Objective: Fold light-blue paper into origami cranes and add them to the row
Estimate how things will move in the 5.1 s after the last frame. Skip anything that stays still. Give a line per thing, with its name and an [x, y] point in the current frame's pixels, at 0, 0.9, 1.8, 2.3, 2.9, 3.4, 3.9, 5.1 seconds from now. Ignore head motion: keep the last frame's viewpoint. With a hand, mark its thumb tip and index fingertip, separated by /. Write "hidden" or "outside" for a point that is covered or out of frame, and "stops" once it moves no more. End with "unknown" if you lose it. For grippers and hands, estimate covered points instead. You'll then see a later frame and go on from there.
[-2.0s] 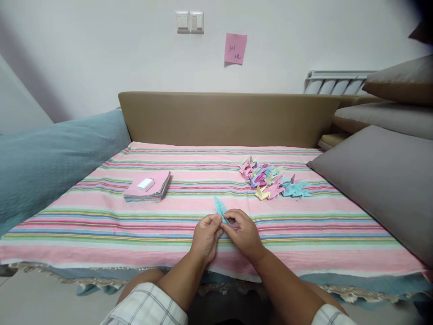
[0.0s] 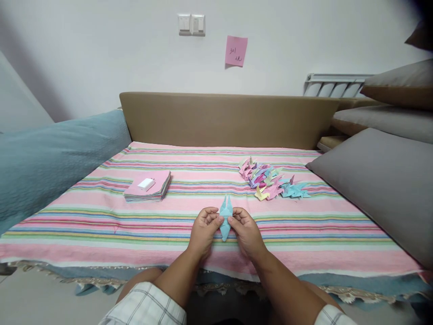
light-blue folded origami paper: [225, 218] [224, 222] [224, 228] [227, 232] [228, 233] [224, 223] [222, 229] [222, 230]
left hand: [223, 217]/[218, 211] [225, 218]/[220, 213] [230, 225]/[223, 225] [231, 227]/[227, 228] [233, 228]/[226, 233] [223, 227]/[224, 228] [220, 231]/[221, 233] [223, 231]/[224, 234]
right hand: [228, 217]/[229, 214] [227, 216]/[227, 215] [226, 220]/[225, 214] [229, 216]/[228, 217] [229, 216]/[230, 220] [232, 225]/[228, 216] [229, 230]/[229, 230] [229, 230]/[229, 230]

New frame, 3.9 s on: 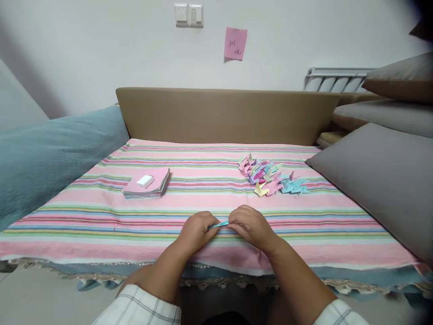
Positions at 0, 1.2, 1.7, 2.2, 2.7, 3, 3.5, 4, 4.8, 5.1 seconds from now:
light-blue folded origami paper: [221, 225] [222, 226] [224, 234] [226, 232] [218, 222] [217, 219] [224, 226] [228, 235] [220, 220] [217, 218]
left hand: [220, 227]/[220, 229] [223, 227]/[223, 230] [231, 233]/[223, 235] [231, 224]/[225, 228] [221, 215]/[214, 218] [219, 212]/[213, 217] [226, 219]/[221, 222] [232, 228]/[225, 232] [224, 216]/[217, 220] [219, 212]/[211, 219]
right hand: [228, 226]/[228, 226] [228, 226]/[229, 226] [238, 208]/[231, 216] [230, 210]/[223, 216] [217, 225]/[220, 226] [215, 229]/[216, 234] [226, 216]/[229, 222] [227, 217]/[230, 224] [217, 227]/[218, 235] [215, 231]/[216, 237]

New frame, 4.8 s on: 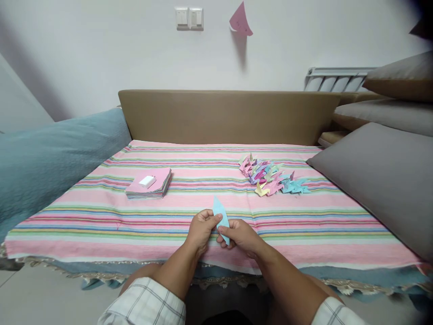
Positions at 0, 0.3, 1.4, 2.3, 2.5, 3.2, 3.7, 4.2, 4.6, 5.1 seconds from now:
light-blue folded origami paper: [221, 219] [217, 217] [223, 229] stops
left hand: [224, 215]/[218, 219] [220, 212]/[211, 218] [219, 226]/[219, 223] [223, 232]/[222, 229] [220, 223]/[220, 228] [217, 224]/[215, 226] [217, 223]/[218, 220] [219, 223]/[222, 219] [218, 223]/[222, 218] [218, 225]/[220, 214]
right hand: [217, 226]/[219, 234] [216, 230]/[217, 236] [227, 225]/[221, 223] [228, 227]/[221, 227] [228, 224]/[221, 225] [225, 220]/[226, 225] [225, 220]/[228, 225] [225, 219]/[222, 216] [225, 215]/[226, 221] [224, 217]/[220, 215]

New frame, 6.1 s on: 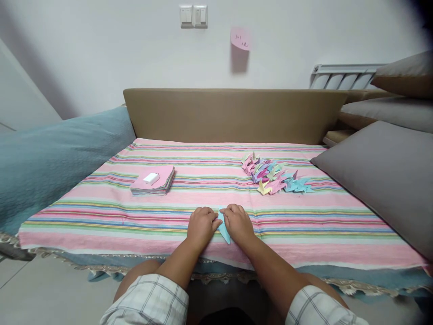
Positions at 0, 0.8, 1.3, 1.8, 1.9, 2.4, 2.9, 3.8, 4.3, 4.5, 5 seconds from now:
right hand: [225, 215]/[220, 211] [225, 215]/[220, 211] [225, 215]/[220, 211] [225, 215]/[220, 211] [225, 215]/[220, 210] [225, 215]/[220, 210] [228, 214]/[224, 209] [225, 216]/[221, 209] [224, 216]/[223, 214] [225, 216]/[225, 213] [226, 222]/[221, 220]

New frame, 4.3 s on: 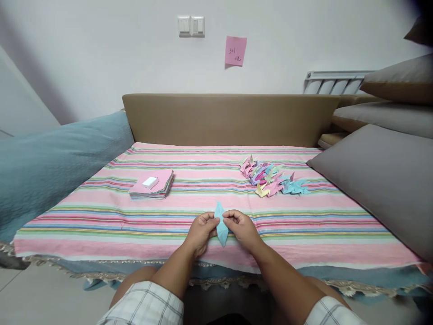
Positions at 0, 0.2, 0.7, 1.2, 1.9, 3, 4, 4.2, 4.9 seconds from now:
light-blue folded origami paper: [221, 223] [222, 225] [221, 229] [222, 231] [220, 219] [219, 217] [219, 217] [219, 217] [220, 213]
left hand: [222, 218]/[220, 219] [223, 220]/[224, 221] [218, 224]/[217, 225] [219, 238]/[222, 229] [219, 225]/[214, 232] [218, 221]/[219, 222] [217, 221]/[216, 213] [216, 222]/[215, 215] [222, 220]/[214, 205]
right hand: [223, 219]/[222, 217] [224, 219]/[224, 216] [225, 225]/[220, 223] [231, 230]/[221, 229] [225, 224]/[224, 225] [225, 220]/[228, 225] [224, 221]/[221, 214] [224, 221]/[221, 215] [224, 218]/[225, 209]

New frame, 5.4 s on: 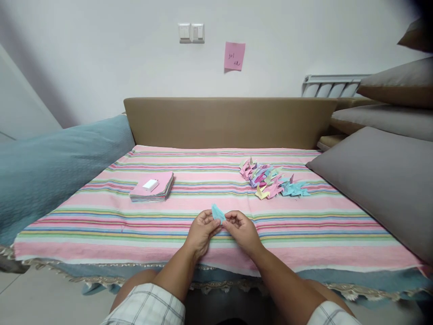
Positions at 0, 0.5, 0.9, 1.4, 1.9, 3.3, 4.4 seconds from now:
left hand: [221, 220]/[215, 213] [221, 219]/[215, 214] [223, 221]/[218, 215] [221, 221]/[222, 216] [221, 220]/[224, 218] [222, 224]/[222, 220] [223, 220]/[220, 224]

